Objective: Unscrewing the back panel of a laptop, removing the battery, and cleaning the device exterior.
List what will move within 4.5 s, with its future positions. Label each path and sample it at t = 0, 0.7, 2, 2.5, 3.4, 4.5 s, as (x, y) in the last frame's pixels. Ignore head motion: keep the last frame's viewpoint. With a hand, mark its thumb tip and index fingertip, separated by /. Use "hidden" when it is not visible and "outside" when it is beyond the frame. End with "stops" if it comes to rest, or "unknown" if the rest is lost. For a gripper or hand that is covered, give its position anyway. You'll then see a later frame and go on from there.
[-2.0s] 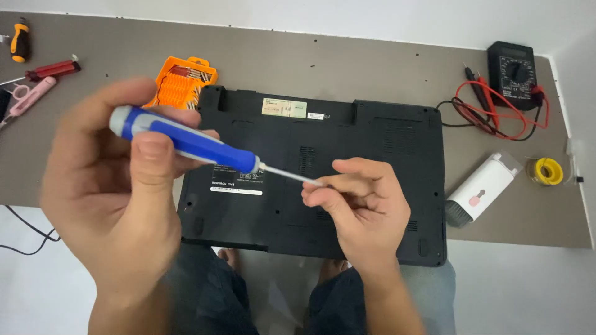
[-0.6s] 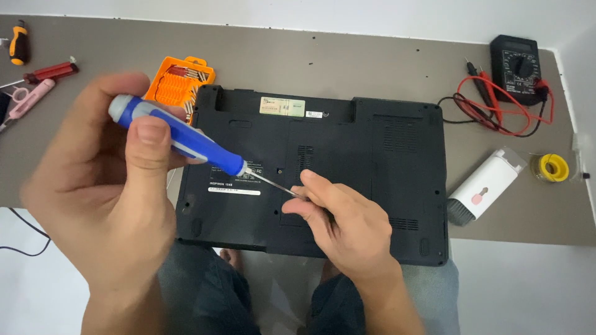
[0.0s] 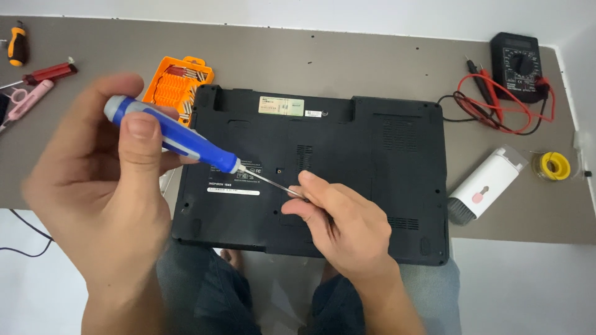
blue and grey screwdriver: (193, 145) (217, 170) (385, 200) (378, 204) (388, 214) (418, 225)
left hand: (142, 109)/(142, 85) (193, 171)/(179, 128) (386, 221)/(385, 168) (380, 223)/(384, 175) (391, 226)/(404, 193) (402, 222)/(453, 207)
right hand: (288, 206)/(306, 179) (298, 195)/(308, 166) (372, 194)/(398, 150) (373, 195)/(399, 150) (375, 201)/(400, 151) (380, 200)/(406, 156)

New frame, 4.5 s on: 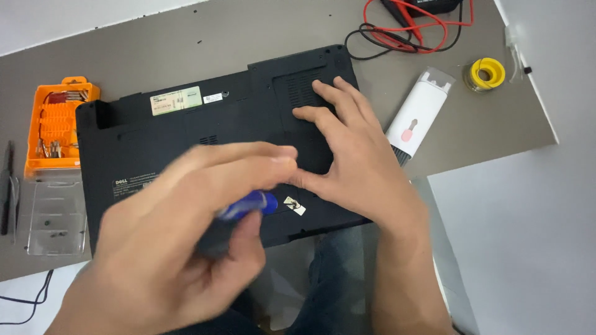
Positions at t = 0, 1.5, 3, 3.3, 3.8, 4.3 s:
left hand: (240, 205)/(287, 169) (287, 210)/(278, 209) (339, 216)/(286, 173) (354, 254)/(307, 161) (338, 221)/(293, 181) (334, 268)/(319, 191)
right hand: (282, 173)/(296, 115) (312, 159)/(299, 119) (300, 215)/(279, 204) (271, 210)/(297, 184) (273, 220)/(284, 198) (305, 213)/(312, 205)

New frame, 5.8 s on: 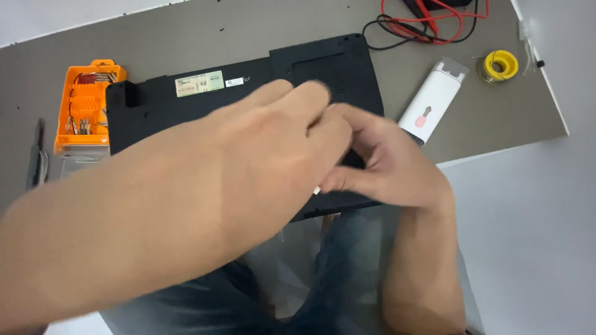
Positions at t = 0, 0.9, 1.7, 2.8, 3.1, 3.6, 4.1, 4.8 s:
blue and grey screwdriver: hidden hidden outside outside outside outside (3, 231) (39, 220)
small laptop screw: hidden hidden hidden (18, 222) (18, 233) (66, 215) (166, 207) hidden
left hand: (249, 165)/(292, 174) (271, 217)/(384, 195) outside outside outside outside outside (13, 222)/outside
right hand: (320, 182)/(320, 153) (338, 140)/(334, 148) (331, 123)/(321, 122) (319, 129)/(313, 122) (320, 126)/(314, 124) (245, 191)/(227, 170) (199, 198)/(187, 202) (205, 196)/(195, 206)

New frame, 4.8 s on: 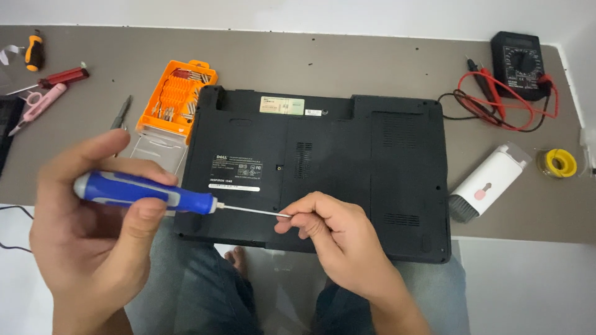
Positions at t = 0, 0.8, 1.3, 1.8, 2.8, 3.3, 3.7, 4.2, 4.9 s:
blue and grey screwdriver: (172, 199) (198, 188) (182, 171) (272, 52) (439, 37) (474, 46) (457, 38) stops
small laptop screw: hidden hidden (293, 180) (378, 99) (446, 100) (455, 99) (448, 99) stops
left hand: (158, 196)/(118, 141) (187, 165)/(161, 155) (156, 155)/(122, 130) (265, 27)/outside (454, 47)/(444, 21) (476, 60)/(487, 37) (464, 56)/(457, 35) (459, 51)/(449, 30) (461, 45)/(446, 33)
right hand: (297, 214)/(281, 220) (313, 200)/(298, 195) (340, 181)/(345, 148) (337, 149)/(385, 104) (339, 148)/(389, 110) stops

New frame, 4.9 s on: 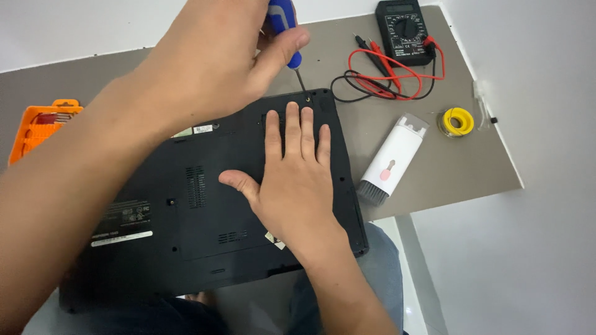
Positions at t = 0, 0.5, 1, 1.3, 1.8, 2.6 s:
left hand: (299, 37)/(281, 27) (297, 36)/(283, 21) (297, 33)/(281, 18) (298, 29)/(281, 19) (297, 31)/(282, 9) (300, 33)/(284, 18)

